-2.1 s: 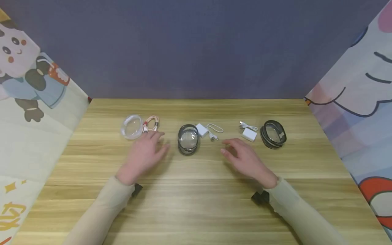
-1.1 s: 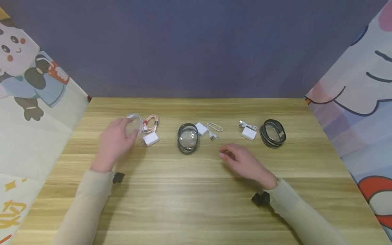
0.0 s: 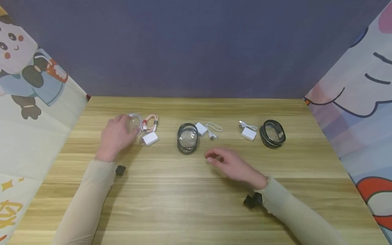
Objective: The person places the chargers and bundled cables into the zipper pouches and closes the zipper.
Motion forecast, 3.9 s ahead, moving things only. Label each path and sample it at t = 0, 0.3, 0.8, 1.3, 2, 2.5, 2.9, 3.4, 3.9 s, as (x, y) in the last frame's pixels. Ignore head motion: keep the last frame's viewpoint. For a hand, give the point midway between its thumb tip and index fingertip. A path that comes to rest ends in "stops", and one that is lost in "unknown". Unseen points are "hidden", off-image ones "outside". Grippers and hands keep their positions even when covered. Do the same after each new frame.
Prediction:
left hand: (134, 123) (134, 124) (133, 124) (132, 123) (129, 121) (128, 119) (127, 119) unknown
right hand: (207, 159) (205, 164) (204, 163) (205, 159) (201, 145) (185, 120) (168, 113) (159, 115) (159, 121)

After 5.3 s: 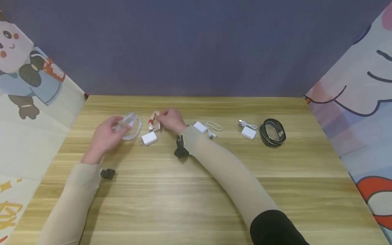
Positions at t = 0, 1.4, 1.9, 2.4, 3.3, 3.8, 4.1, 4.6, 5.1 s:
bundled pink cable: (154, 121) (140, 127) (136, 129) (135, 130) stops
right hand: (158, 119) (144, 123) (139, 126) (139, 127) (140, 126) (136, 126) (138, 124) (145, 123) (147, 135)

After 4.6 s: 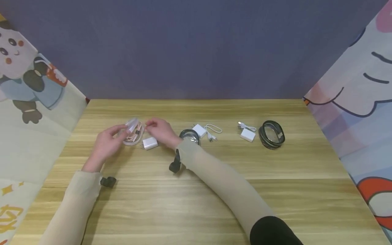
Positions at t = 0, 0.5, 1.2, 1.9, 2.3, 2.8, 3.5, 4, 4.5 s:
white charger: (150, 143) (149, 144) (150, 143) (149, 143) (145, 139) (140, 136) (136, 134) stops
right hand: (145, 126) (147, 138) (149, 144) (148, 144) (144, 140) (139, 137) (134, 135) (135, 130) (141, 130)

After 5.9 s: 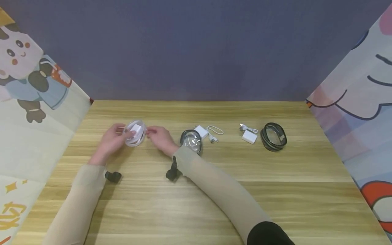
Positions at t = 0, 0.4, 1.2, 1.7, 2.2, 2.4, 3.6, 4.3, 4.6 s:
clear zipper pouch with white trim: (135, 133) (134, 133) (134, 134) (140, 132) (145, 127) (145, 126) (163, 137) (166, 140) (164, 144)
white charger: (136, 130) (136, 130) (136, 130) (139, 129) (140, 125) (140, 124) (166, 137) hidden hidden
left hand: (129, 128) (131, 127) (134, 129) (142, 126) (144, 122) (143, 120) (169, 134) (174, 139) (175, 141)
right hand: (146, 131) (144, 132) (143, 131) (149, 128) (159, 128) (160, 128) (177, 122) (167, 138) (164, 144)

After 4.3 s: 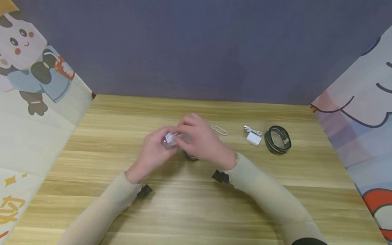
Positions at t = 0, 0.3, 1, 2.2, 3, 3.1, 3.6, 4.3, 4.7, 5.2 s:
clear zipper pouch with white trim: (171, 140) (169, 143) (176, 146) (183, 152) (180, 150) (180, 149) (180, 148) (181, 146) (182, 154) (181, 158)
left hand: (179, 139) (180, 140) (182, 147) (185, 155) (183, 153) (183, 151) (184, 150) (182, 148) (186, 153) (185, 157)
right hand: (173, 137) (170, 143) (175, 145) (184, 147) (186, 141) (185, 140) (186, 135) (194, 137) (199, 156) (201, 159)

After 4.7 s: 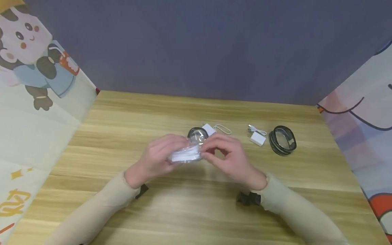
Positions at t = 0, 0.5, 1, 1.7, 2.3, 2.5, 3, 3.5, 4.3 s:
clear zipper pouch with white trim: (186, 153) (185, 157) (187, 159) (184, 165) (181, 166) stops
left hand: (189, 152) (189, 157) (190, 159) (188, 165) (183, 167) stops
right hand: (202, 156) (205, 159) (210, 159) (207, 158) (205, 159) (205, 160) (204, 160) (207, 160) (211, 160)

